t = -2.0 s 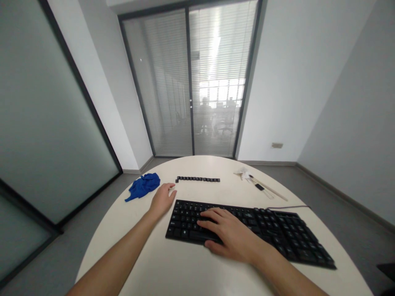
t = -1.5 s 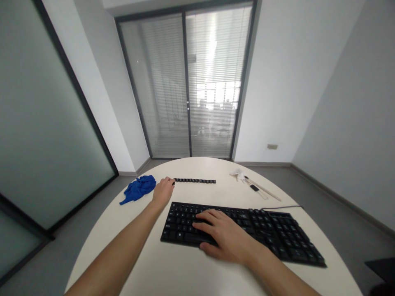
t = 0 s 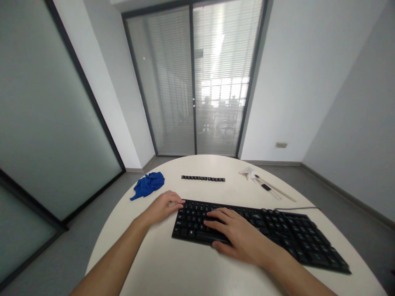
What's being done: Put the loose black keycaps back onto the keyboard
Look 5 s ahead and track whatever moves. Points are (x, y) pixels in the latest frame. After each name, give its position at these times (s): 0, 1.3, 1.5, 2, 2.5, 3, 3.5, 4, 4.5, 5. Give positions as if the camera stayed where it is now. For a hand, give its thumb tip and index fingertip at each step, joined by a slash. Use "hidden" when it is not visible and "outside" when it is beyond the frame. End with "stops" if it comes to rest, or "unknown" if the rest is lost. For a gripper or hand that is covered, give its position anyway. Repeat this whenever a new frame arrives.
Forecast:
black keyboard: (252, 234) (252, 234) (252, 234) (242, 233) (233, 231) (223, 225) (223, 219) stops
black keycap: (223, 180) (223, 180) (223, 180) (223, 180) (223, 180) (223, 180) (223, 180) (223, 180) (229, 195) (234, 198)
left hand: (184, 205)/(186, 204) (182, 205)/(179, 194) (181, 202)/(180, 190) (203, 216)/(203, 202) (197, 217)/(196, 200) (210, 222)/(208, 202) (213, 214)/(209, 198) stops
right hand: (216, 244)/(204, 224) (215, 249)/(204, 225) (214, 248)/(203, 225) (206, 254)/(195, 225) (214, 256)/(208, 211) (213, 229)/(207, 205) (222, 198)/(221, 194) (223, 182)/(222, 178) (228, 193)/(229, 195) (233, 196)/(233, 201)

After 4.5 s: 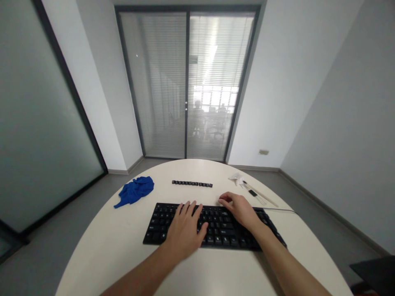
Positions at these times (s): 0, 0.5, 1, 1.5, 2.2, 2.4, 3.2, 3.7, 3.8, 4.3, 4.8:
black keycap: (210, 185) (210, 185) (210, 185) (210, 185) (210, 185) (210, 185) (220, 193) (220, 205) stops
right hand: (220, 200)/(220, 200) (225, 202)/(224, 207) (224, 207)/(222, 210) (226, 208)/(223, 209) (220, 196)/(219, 194) (212, 189)/(211, 184) (222, 195)/(220, 194) (221, 207)/(219, 206) (221, 208)/(219, 206) (222, 210)/(220, 208) (223, 210)/(220, 210)

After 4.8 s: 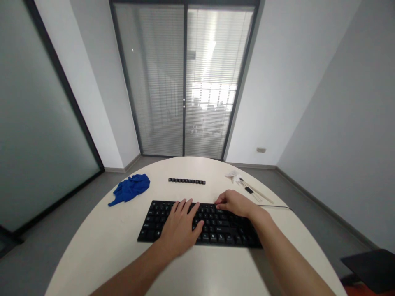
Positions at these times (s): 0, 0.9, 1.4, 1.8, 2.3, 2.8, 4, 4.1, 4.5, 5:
black keycap: (204, 183) (204, 183) (206, 188) (211, 199) (212, 203) (212, 204) hidden hidden hidden hidden
black keycap: (201, 183) (201, 183) (201, 183) (201, 183) (201, 183) (201, 183) (201, 183) (201, 183) (202, 183) (206, 198)
right hand: (219, 208)/(216, 208) (206, 189)/(206, 177) (210, 189)/(208, 188) (212, 201)/(212, 200) (213, 205)/(213, 205) (215, 207)/(213, 206) (205, 190)/(205, 186) (204, 187)/(204, 181) (203, 185)/(202, 183) (207, 199)/(206, 198)

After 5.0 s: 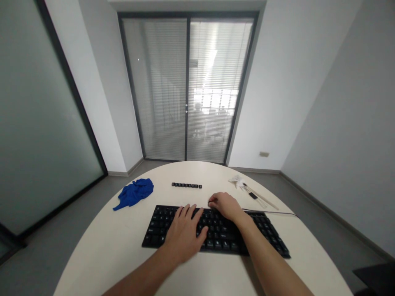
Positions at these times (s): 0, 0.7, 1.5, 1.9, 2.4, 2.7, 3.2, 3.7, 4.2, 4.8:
black keycap: (201, 187) (201, 187) (201, 187) (201, 187) (201, 187) (201, 187) (203, 194) (206, 199) (204, 204) (204, 209)
right hand: (211, 204)/(210, 204) (212, 210)/(211, 210) (212, 213)/(212, 212) (212, 213)/(212, 212) (207, 203)/(208, 205) (203, 194)/(203, 183) (205, 195)/(204, 194) (208, 202)/(207, 200) (204, 204)/(204, 204) (205, 210)/(204, 208)

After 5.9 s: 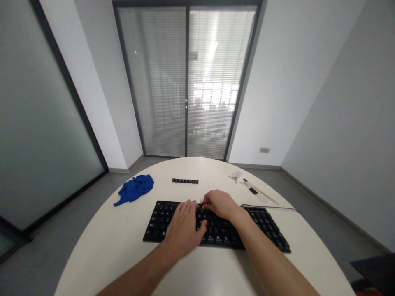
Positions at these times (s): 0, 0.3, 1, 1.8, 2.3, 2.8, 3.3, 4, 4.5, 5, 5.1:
black keycap: (197, 182) (197, 182) (197, 182) (206, 200) (205, 204) stops
right hand: (205, 207)/(204, 206) (206, 208)/(205, 206) (201, 193)/(201, 181) (208, 199)/(206, 199) (208, 205)/(207, 206) (208, 208)/(207, 207) stops

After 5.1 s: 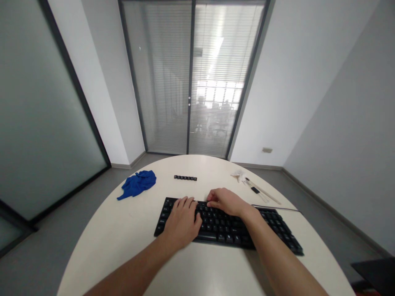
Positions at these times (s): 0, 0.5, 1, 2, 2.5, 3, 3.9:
black keycap: (195, 179) (195, 179) (195, 179) (204, 199) (203, 202) (203, 203) hidden
right hand: (209, 205)/(208, 203) (209, 205)/(208, 205) (199, 186)/(198, 177) (204, 201)/(204, 200) (205, 204)/(205, 203) (205, 203)/(206, 204) (207, 211)/(203, 200)

